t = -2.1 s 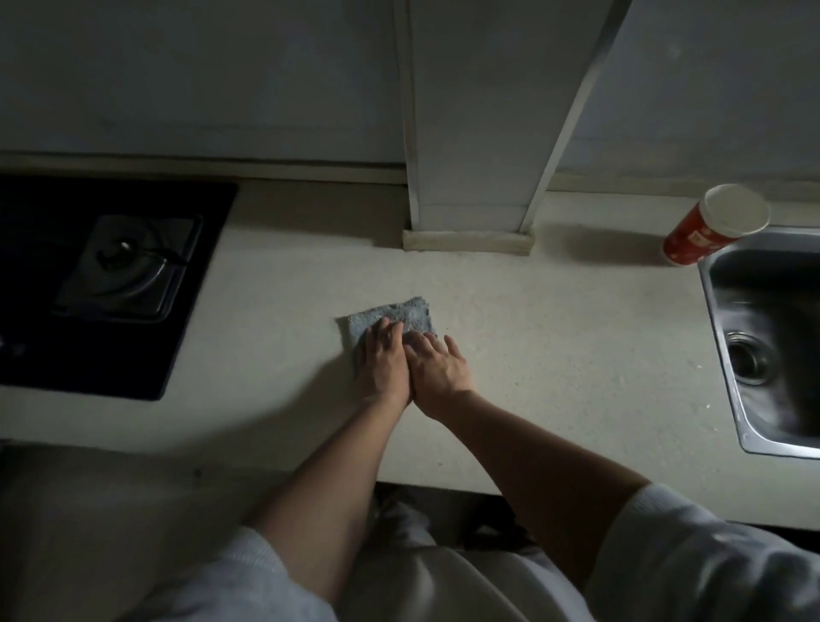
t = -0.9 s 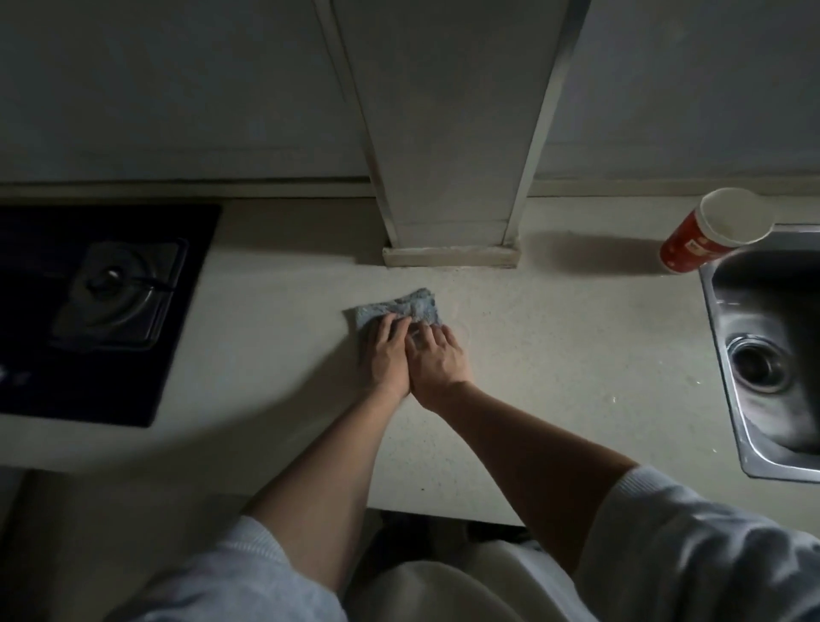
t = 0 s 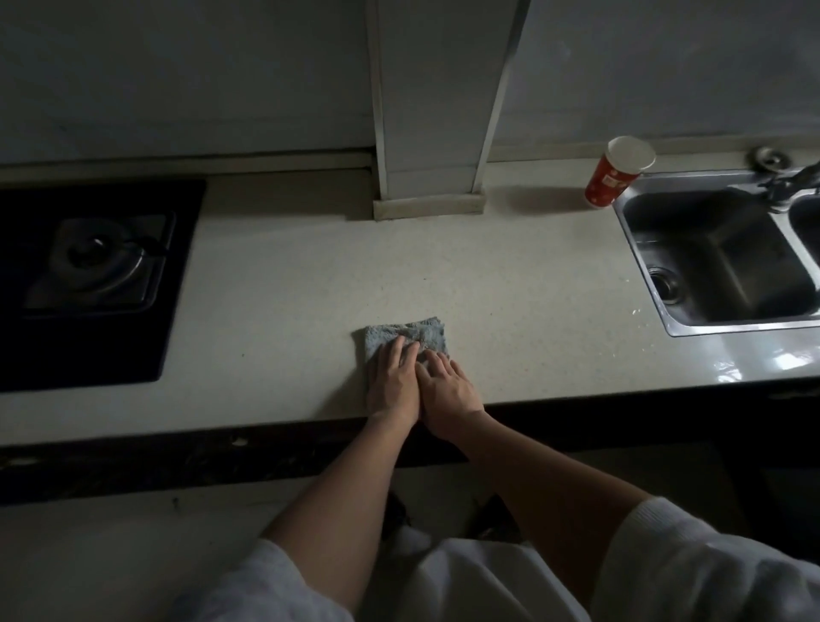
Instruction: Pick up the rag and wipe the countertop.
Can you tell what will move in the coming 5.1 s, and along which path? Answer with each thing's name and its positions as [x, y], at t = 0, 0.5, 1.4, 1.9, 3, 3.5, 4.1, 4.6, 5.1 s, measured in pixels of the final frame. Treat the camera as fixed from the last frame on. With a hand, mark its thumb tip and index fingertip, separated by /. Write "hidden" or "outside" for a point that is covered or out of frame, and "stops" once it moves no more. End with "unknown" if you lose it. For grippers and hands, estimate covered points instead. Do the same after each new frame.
gray-blue folded rag: [406, 349] [452, 346] [609, 298] [646, 292] [410, 325] [367, 280] [381, 267] [516, 262] [631, 257]
left hand: [408, 365]/[412, 338] [461, 376]/[456, 337] [620, 316]/[613, 289] [643, 310]/[636, 284] [405, 341]/[398, 314] [361, 298]/[356, 272] [378, 285]/[374, 263] [515, 277]/[506, 254] [647, 268]/[641, 243]
right hand: [417, 395]/[414, 351] [468, 399]/[465, 347] [627, 338]/[620, 302] [655, 332]/[641, 298] [423, 366]/[404, 338] [374, 309]/[365, 290] [387, 295]/[380, 283] [532, 290]/[518, 276] [652, 314]/[642, 274]

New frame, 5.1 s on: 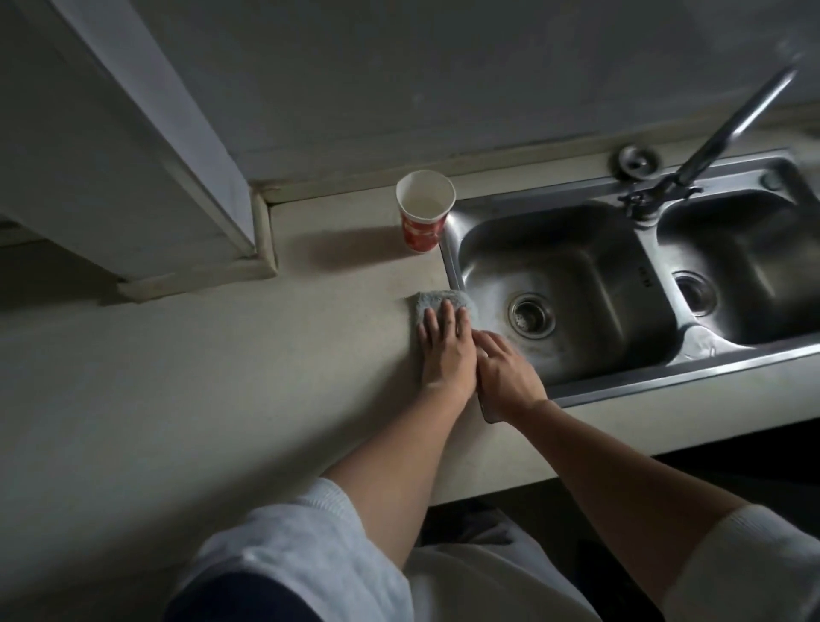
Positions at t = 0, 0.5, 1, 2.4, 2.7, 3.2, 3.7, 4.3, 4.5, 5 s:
gray-blue folded rag: [446, 321] [364, 363] [120, 413] [434, 311] [444, 313] [280, 344] [143, 341] [386, 289] [435, 293] [391, 376]
left hand: [460, 336]/[458, 301] [356, 389]/[353, 343] [116, 438]/[101, 396] [428, 327]/[417, 292] [446, 329]/[438, 294] [264, 361]/[253, 323] [134, 354]/[116, 322] [373, 297]/[364, 266] [435, 302]/[429, 271] [370, 391]/[373, 350]
right hand: [472, 390]/[461, 340] [354, 431]/[351, 396] [117, 466]/[101, 437] [425, 357]/[429, 303] [440, 362]/[441, 313] [269, 395]/[258, 339] [142, 384]/[118, 333] [384, 339]/[376, 280] [442, 345]/[436, 285] [386, 414]/[376, 369]

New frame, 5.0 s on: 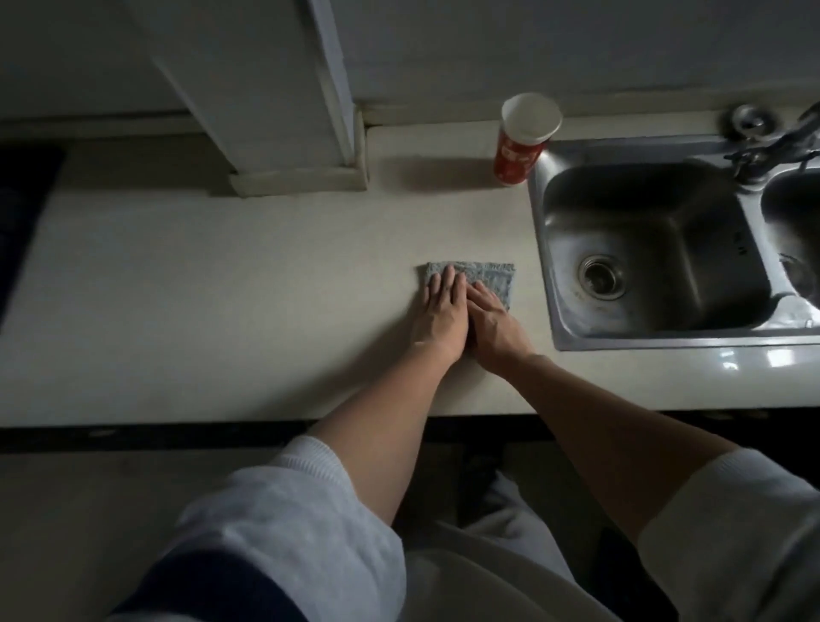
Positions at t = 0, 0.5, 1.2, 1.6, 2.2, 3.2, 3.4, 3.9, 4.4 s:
gray-blue folded rag: [470, 291] [379, 370] [419, 294] [208, 299] [307, 269] [421, 156] [424, 151] [448, 169] [466, 143]
left hand: [447, 303]/[455, 266] [360, 390]/[366, 344] [398, 313]/[404, 267] [208, 327]/[191, 290] [292, 295]/[298, 249] [413, 186]/[406, 137] [418, 179]/[412, 132] [432, 192]/[435, 149] [447, 160]/[454, 134]
right hand: [460, 326]/[458, 281] [363, 427]/[370, 366] [400, 342]/[402, 290] [209, 334]/[189, 295] [292, 304]/[304, 275] [416, 191]/[413, 151] [416, 185]/[416, 149] [432, 206]/[440, 164] [444, 166]/[457, 133]

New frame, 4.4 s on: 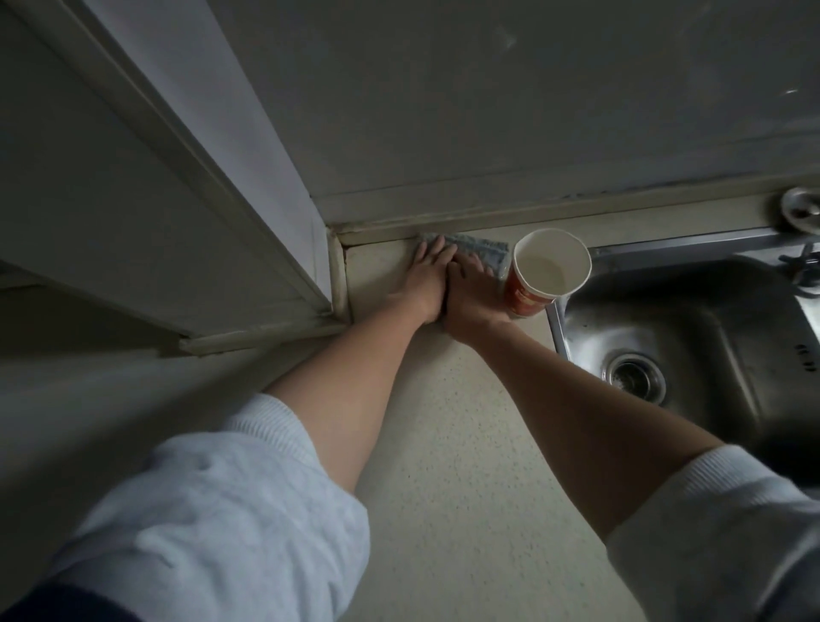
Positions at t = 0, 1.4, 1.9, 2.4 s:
gray-blue folded rag: [464, 262] [435, 336] [391, 276] [389, 267]
left hand: [443, 281]/[448, 246] [415, 347]/[411, 307] [378, 297]/[367, 256] [375, 290]/[367, 243]
right hand: [440, 295]/[452, 251] [416, 383]/[418, 325] [375, 333]/[378, 269] [392, 314]/[386, 264]

